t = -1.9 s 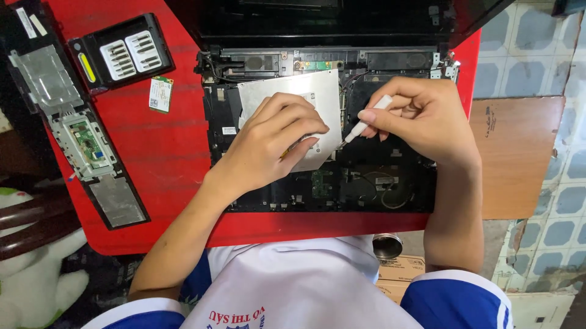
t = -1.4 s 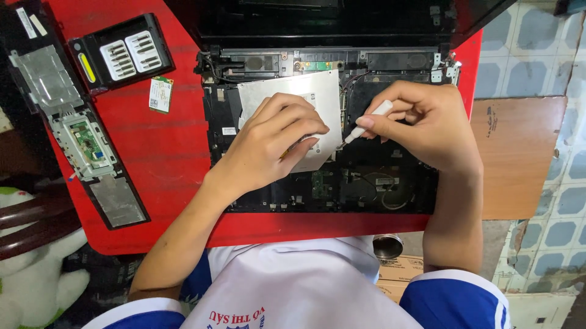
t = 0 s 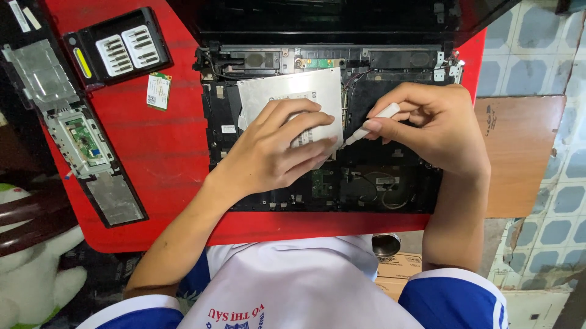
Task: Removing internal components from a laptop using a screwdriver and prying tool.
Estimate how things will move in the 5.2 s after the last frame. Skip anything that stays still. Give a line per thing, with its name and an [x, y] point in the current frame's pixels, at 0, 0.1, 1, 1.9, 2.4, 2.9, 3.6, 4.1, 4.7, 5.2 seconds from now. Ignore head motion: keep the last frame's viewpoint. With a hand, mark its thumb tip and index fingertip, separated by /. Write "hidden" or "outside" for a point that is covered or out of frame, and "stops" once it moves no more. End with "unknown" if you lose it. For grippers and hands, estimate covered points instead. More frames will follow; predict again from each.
white precision screwdriver: [369, 126] [370, 125] [369, 117] [364, 113] stops
left hand: [331, 151]/[333, 141] [330, 150]/[331, 133] [325, 133]/[322, 136] [311, 114]/[319, 113] [311, 113]/[318, 112] [311, 113]/[318, 112] [311, 113]/[319, 112] [311, 113]/[320, 114] [313, 116]/[321, 114] [320, 125]/[320, 98]
right hand: [367, 124]/[373, 120] [369, 124]/[374, 119] [377, 125]/[374, 109] [367, 121]/[367, 106] [366, 119]/[359, 108] [364, 120]/[358, 108] [365, 118]/[358, 109] [366, 113]/[351, 114] [368, 110]/[351, 116] [374, 110]/[361, 113]

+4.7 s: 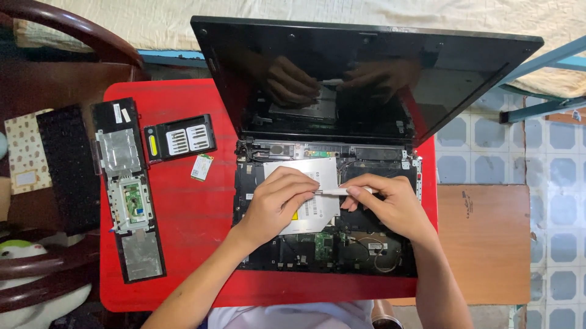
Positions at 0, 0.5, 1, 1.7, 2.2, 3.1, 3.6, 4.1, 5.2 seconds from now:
white precision screwdriver: [348, 191] [348, 190] [365, 203] [355, 214] [353, 215] [336, 218] [340, 217] [342, 216] [347, 219]
right hand: [352, 187]/[340, 191] [355, 187]/[346, 189] [366, 197]/[366, 204] [346, 206]/[350, 218] [352, 205]/[347, 216] [349, 224]/[349, 230] [350, 221]/[340, 215] [352, 224]/[350, 224] [339, 229]/[336, 209]

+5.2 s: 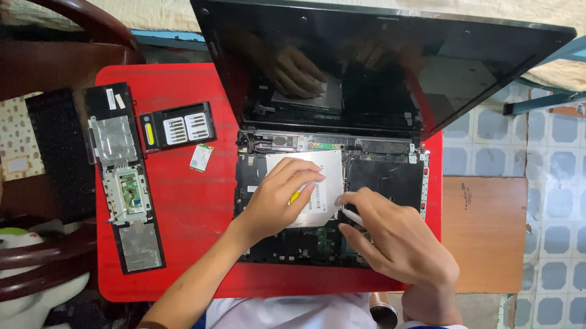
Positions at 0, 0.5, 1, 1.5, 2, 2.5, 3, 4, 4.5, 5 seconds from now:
right hand: [345, 226]/[341, 206] [341, 224]/[346, 204] [347, 224]/[345, 205] [340, 222]/[345, 205] [343, 219]/[348, 207] [340, 224]/[345, 203] [351, 221]/[352, 214] [349, 212]/[352, 212] [354, 222]/[339, 205] [349, 220]/[340, 202]

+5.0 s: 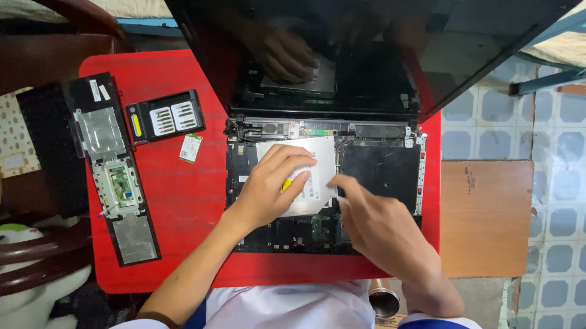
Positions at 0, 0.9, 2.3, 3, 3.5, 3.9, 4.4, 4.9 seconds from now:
white precision screwdriver: hidden [355, 146] [356, 148] [358, 148] [356, 145] [356, 167] [361, 172] [355, 162]
left hand: [306, 172]/[314, 164] [275, 148]/[283, 140] [287, 150]/[292, 140] stops
right hand: [342, 206]/[332, 188] [346, 149]/[346, 143] [350, 143]/[342, 144] [349, 141]/[348, 137] [349, 145]/[347, 135] [354, 161]/[349, 156] [355, 157]/[351, 155] [354, 161]/[351, 148]

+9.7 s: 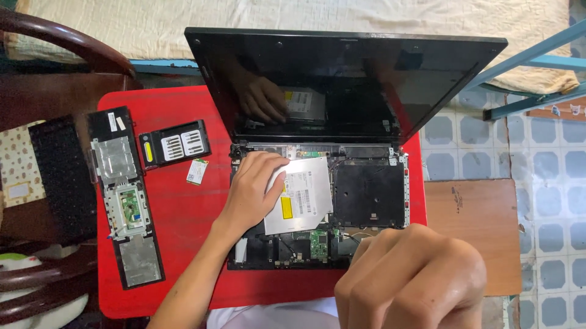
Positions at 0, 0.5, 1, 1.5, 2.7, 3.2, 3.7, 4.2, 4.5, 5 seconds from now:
right hand: outside outside outside outside outside outside outside outside outside [410, 286]/[381, 270]

